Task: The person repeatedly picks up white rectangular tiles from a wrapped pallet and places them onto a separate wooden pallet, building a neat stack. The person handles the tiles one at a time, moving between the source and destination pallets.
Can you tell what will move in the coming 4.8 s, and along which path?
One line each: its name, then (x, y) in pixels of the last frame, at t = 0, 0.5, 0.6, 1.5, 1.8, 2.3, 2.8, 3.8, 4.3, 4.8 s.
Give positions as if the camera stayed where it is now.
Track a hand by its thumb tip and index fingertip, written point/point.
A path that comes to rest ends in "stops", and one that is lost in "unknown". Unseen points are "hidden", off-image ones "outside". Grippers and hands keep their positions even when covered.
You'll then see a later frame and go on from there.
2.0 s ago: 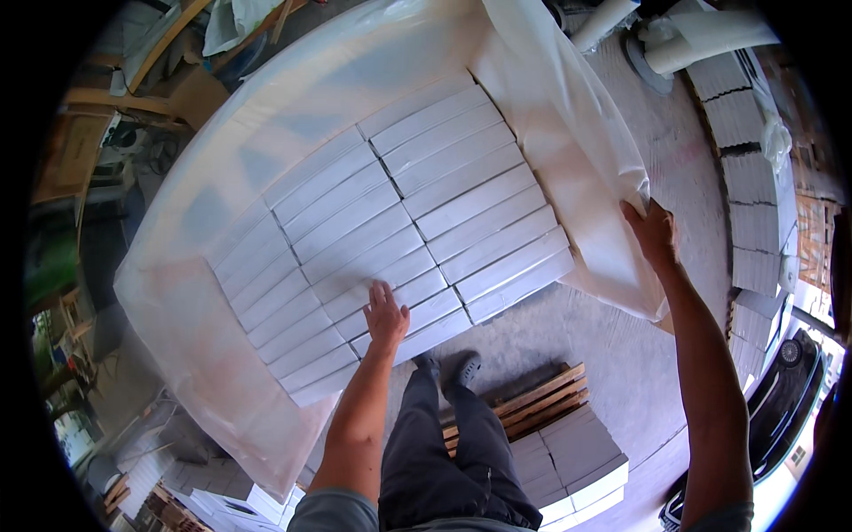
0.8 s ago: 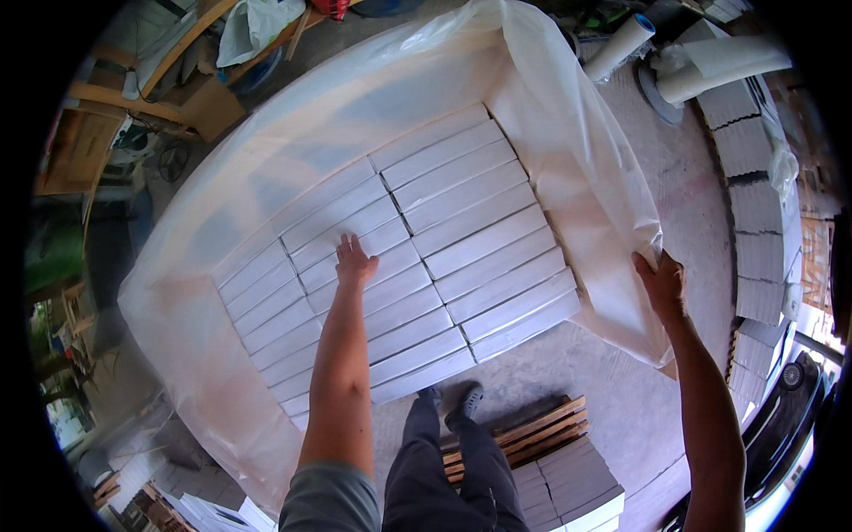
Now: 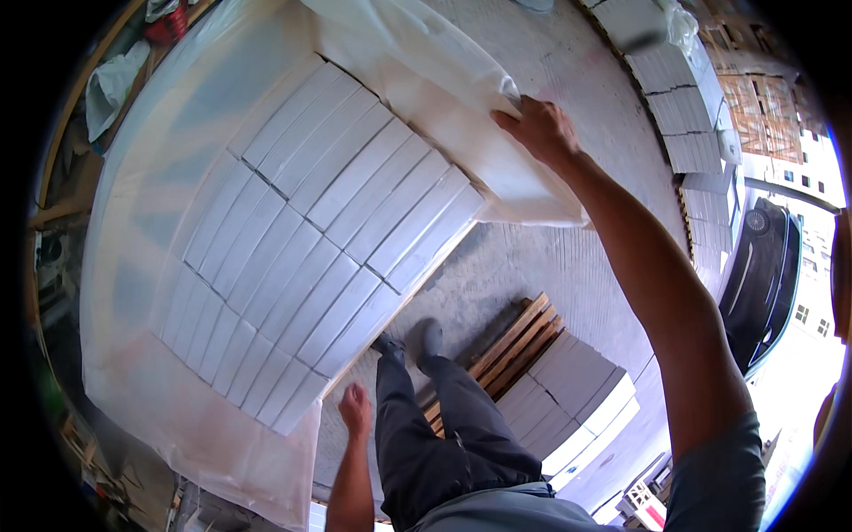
left hand: (360, 386)/(361, 386) (363, 467)/(365, 463) (367, 478)/(368, 473) (326, 381)/(320, 375) (345, 370)/(339, 364) (436, 404)/(427, 396) (477, 398)/(466, 392) (440, 446)/(430, 436) (450, 437)/(441, 429) (460, 455)/(452, 451)
right hand: (500, 115)/(522, 116) (479, 167)/(506, 135) (445, 301)/(456, 281) (468, 467)/(460, 470) (436, 489)/(429, 495) (434, 488)/(425, 488) (408, 493)/(399, 491) (405, 514)/(397, 511) (438, 517)/(433, 513) (436, 512)/(432, 510)

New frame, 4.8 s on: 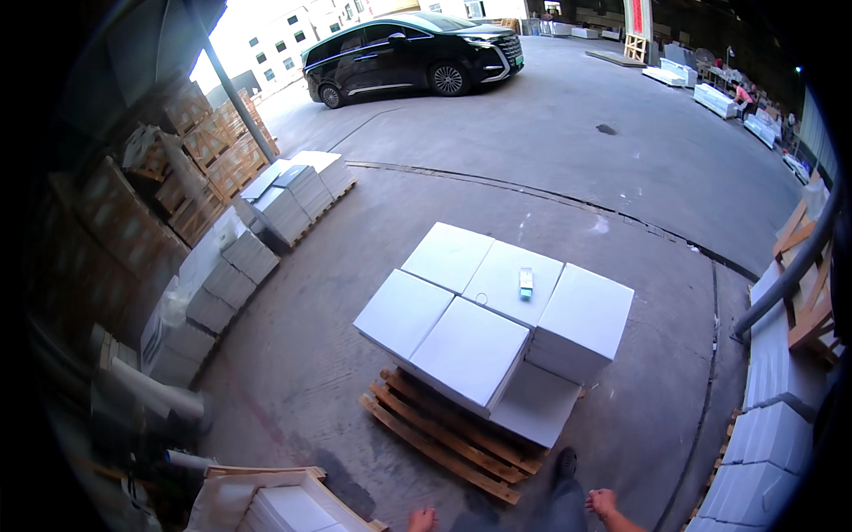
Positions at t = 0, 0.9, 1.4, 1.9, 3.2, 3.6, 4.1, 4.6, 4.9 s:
flat white boxed tile: (535, 406) (531, 403) (538, 404) (539, 419) (537, 494) (476, 528) outside stops
left hand: (432, 511)/(435, 514) (526, 454)/(528, 462) (534, 435)/(537, 439) (524, 451)/(523, 455) (511, 518)/(522, 522) outside outside outside outside
right hand: (591, 492)/(588, 497) (546, 438)/(551, 440) (546, 436)/(554, 442) (546, 453)/(544, 462) (552, 470)/(572, 469) (471, 510)/(492, 499) outside outside outside

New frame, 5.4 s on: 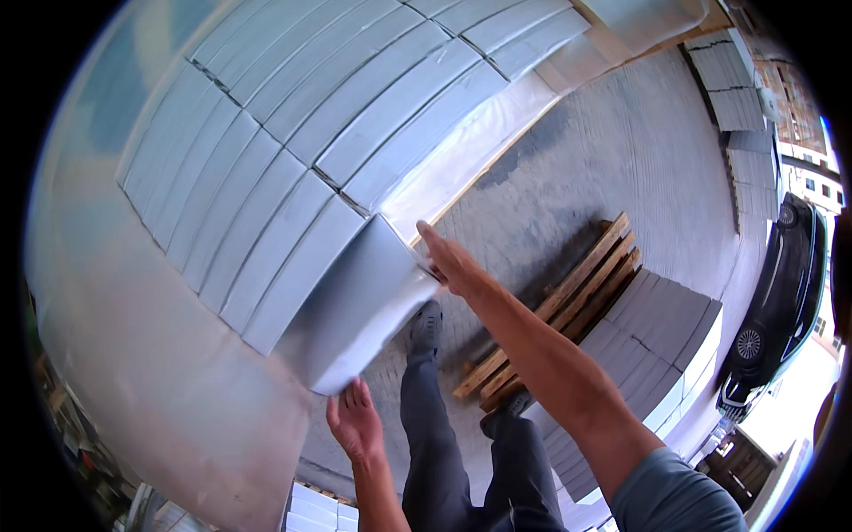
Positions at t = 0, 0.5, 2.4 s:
flat white boxed tile: (363, 307) (331, 287) hidden
left hand: (327, 396)/(341, 375) (348, 365)/(344, 358) (639, 436)/(646, 423)
right hand: (424, 223)/(422, 254) (472, 327)/(470, 335) (478, 495)/(464, 493)

